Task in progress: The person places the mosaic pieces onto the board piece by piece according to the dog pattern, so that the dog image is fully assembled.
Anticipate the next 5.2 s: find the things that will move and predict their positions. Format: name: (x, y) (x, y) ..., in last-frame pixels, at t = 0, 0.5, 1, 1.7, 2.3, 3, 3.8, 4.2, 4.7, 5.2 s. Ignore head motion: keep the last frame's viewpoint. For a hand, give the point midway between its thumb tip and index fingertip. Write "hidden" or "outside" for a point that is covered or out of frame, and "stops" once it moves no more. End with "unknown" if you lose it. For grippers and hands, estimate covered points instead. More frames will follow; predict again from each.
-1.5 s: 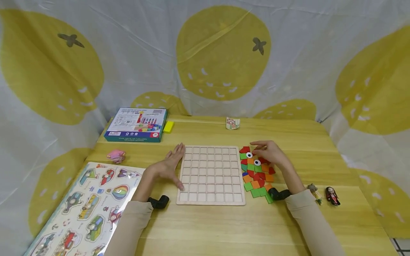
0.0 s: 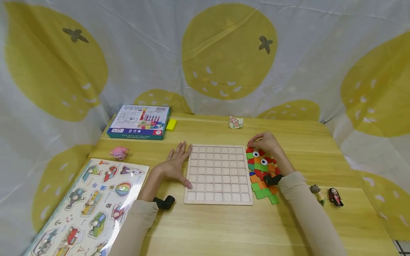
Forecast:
red quarter-circle tile: (255, 146) (257, 149) (258, 148) (240, 143) (218, 148) stops
orange square tile: hidden hidden hidden hidden hidden hidden (260, 160) (260, 160) (263, 155) (224, 149)
right hand: (245, 145) (254, 149) (256, 150) (236, 145) (214, 150) (214, 150) (262, 152) (259, 159) (261, 156) (222, 150)

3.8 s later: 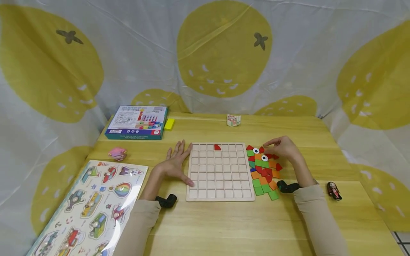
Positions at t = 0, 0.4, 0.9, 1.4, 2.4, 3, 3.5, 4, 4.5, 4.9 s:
orange square tile: (258, 156) (258, 156) (261, 152) (222, 146) (210, 148) stops
red quarter-circle tile: (261, 149) (261, 149) (261, 149) (261, 149) hidden (262, 146) (252, 141) (206, 146) stops
right hand: (260, 149) (258, 156) (259, 153) (221, 147) (240, 139) (259, 146) (248, 143) (202, 148) (198, 147) (202, 144)

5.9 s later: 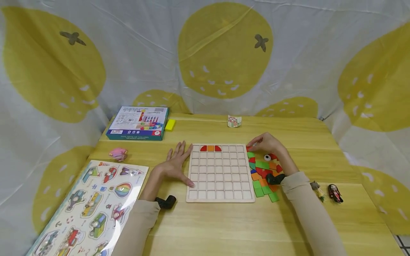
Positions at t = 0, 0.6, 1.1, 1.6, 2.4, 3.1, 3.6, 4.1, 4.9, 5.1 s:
red quarter-circle tile: (249, 148) (249, 146) (249, 147) (249, 146) (249, 143) (201, 153) (197, 155) stops
right hand: (245, 148) (245, 147) (245, 148) (247, 147) (245, 145) (196, 155) (193, 155) (191, 156) (245, 151) (249, 153)

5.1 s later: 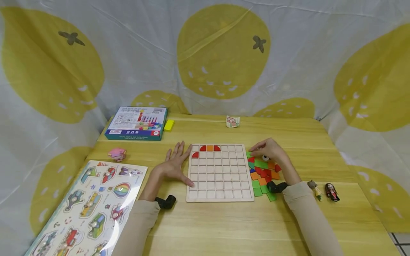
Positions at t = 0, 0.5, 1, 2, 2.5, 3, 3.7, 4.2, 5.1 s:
green square tile: (250, 154) (250, 151) (253, 151) (195, 162) stops
right hand: (247, 153) (248, 149) (251, 152) (192, 163) (195, 160) (251, 160) (247, 156) stops

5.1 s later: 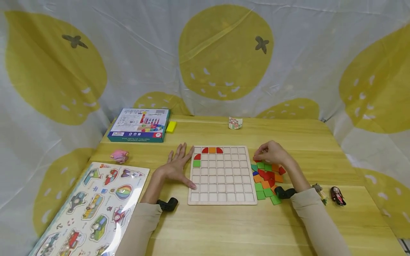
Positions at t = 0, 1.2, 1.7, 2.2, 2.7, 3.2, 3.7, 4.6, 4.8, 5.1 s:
red quarter-circle tile: (256, 159) (256, 156) (233, 156) (196, 171) stops
round white eye tile: (262, 149) (262, 149) (262, 149) (262, 149) (262, 149) (262, 149) (262, 149) (263, 149) (259, 149) (249, 146)
right hand: (251, 159) (253, 158) (231, 159) (194, 169) (192, 171) (191, 171) (191, 170) (260, 151) (256, 150) (245, 148)

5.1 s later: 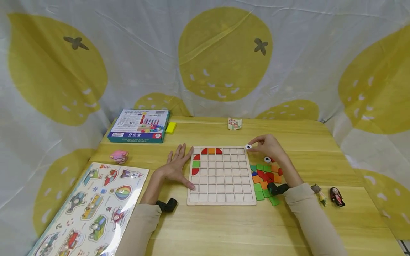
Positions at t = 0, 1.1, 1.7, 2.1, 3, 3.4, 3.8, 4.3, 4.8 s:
round white eye tile: (248, 147) (204, 157) stops
red quarter-circle tile: (273, 159) (273, 159) (273, 159) (271, 158) (268, 154) (269, 155) (269, 155) (220, 157) (204, 165)
right hand: (244, 149) (200, 158) (210, 150) (262, 155) (264, 155) (267, 156) (267, 156) (219, 156) (201, 166)

